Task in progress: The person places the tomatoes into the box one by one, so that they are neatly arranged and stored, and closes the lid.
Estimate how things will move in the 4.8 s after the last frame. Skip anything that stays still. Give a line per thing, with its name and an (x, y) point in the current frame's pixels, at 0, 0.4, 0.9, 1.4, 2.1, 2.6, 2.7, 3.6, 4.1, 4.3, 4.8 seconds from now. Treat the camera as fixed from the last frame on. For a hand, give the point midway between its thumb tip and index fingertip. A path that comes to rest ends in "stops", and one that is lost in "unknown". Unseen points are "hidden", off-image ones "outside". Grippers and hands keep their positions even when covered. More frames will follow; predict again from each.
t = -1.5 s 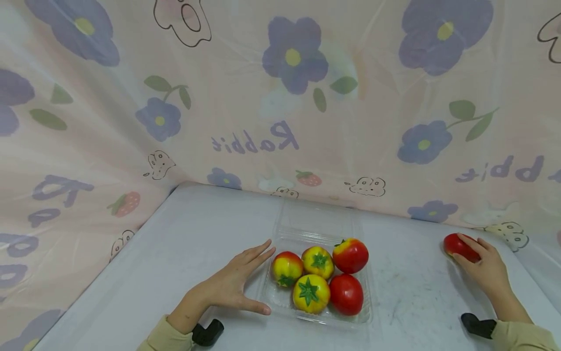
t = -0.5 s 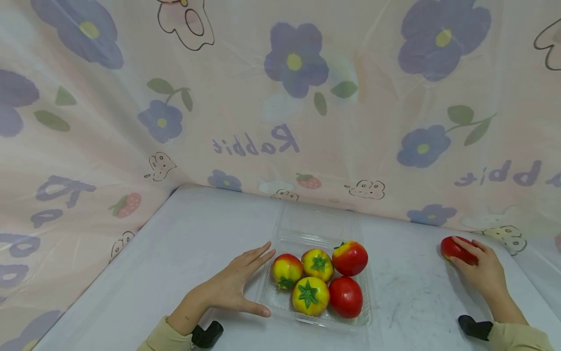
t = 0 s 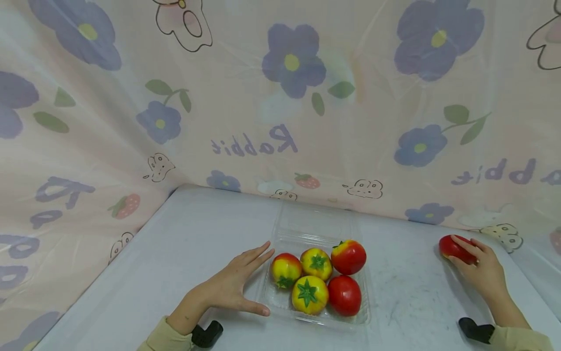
red tomato: (457, 250) (457, 252) (456, 254) (453, 254) (444, 249) (435, 245) (433, 244) (418, 239) (408, 238) (405, 238) (394, 237)
right hand: (459, 247) (461, 251) (460, 255) (456, 255) (447, 251) (437, 248) (436, 247) (422, 246) (411, 248) (408, 249) (398, 250)

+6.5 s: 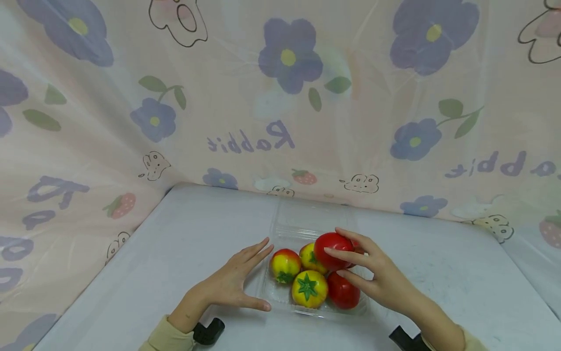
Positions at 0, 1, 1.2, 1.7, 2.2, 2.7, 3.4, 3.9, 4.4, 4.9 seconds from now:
red tomato: (334, 251) (297, 273) (291, 276) (282, 279) stops
right hand: (337, 267) (298, 292) (293, 295) (288, 294) (283, 301) (300, 279) (340, 245) (350, 240) (356, 226) (360, 224)

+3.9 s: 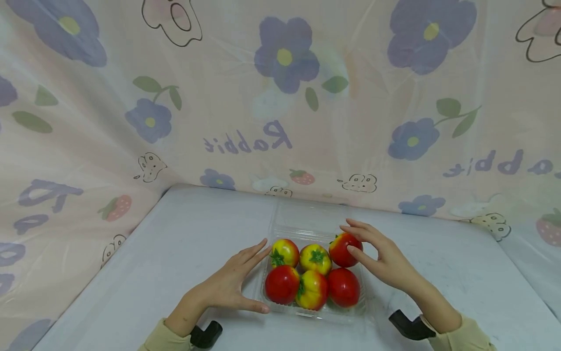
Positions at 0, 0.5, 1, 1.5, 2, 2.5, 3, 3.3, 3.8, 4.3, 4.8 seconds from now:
right hand: (348, 240) (354, 226) (358, 224) (355, 228) (356, 228) (356, 224) (358, 222) (358, 221) (360, 214) (371, 218) (369, 224)

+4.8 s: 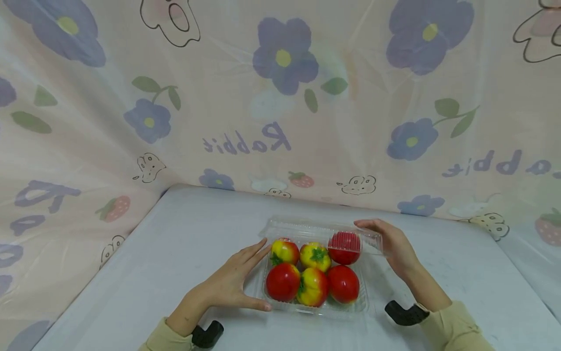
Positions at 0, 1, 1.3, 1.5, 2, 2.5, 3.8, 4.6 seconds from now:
left hand: (274, 277) (272, 276) (271, 276) (269, 274) stops
right hand: (369, 223) (354, 260) (354, 259) (355, 259) (364, 257) (370, 269) (374, 287) (372, 288)

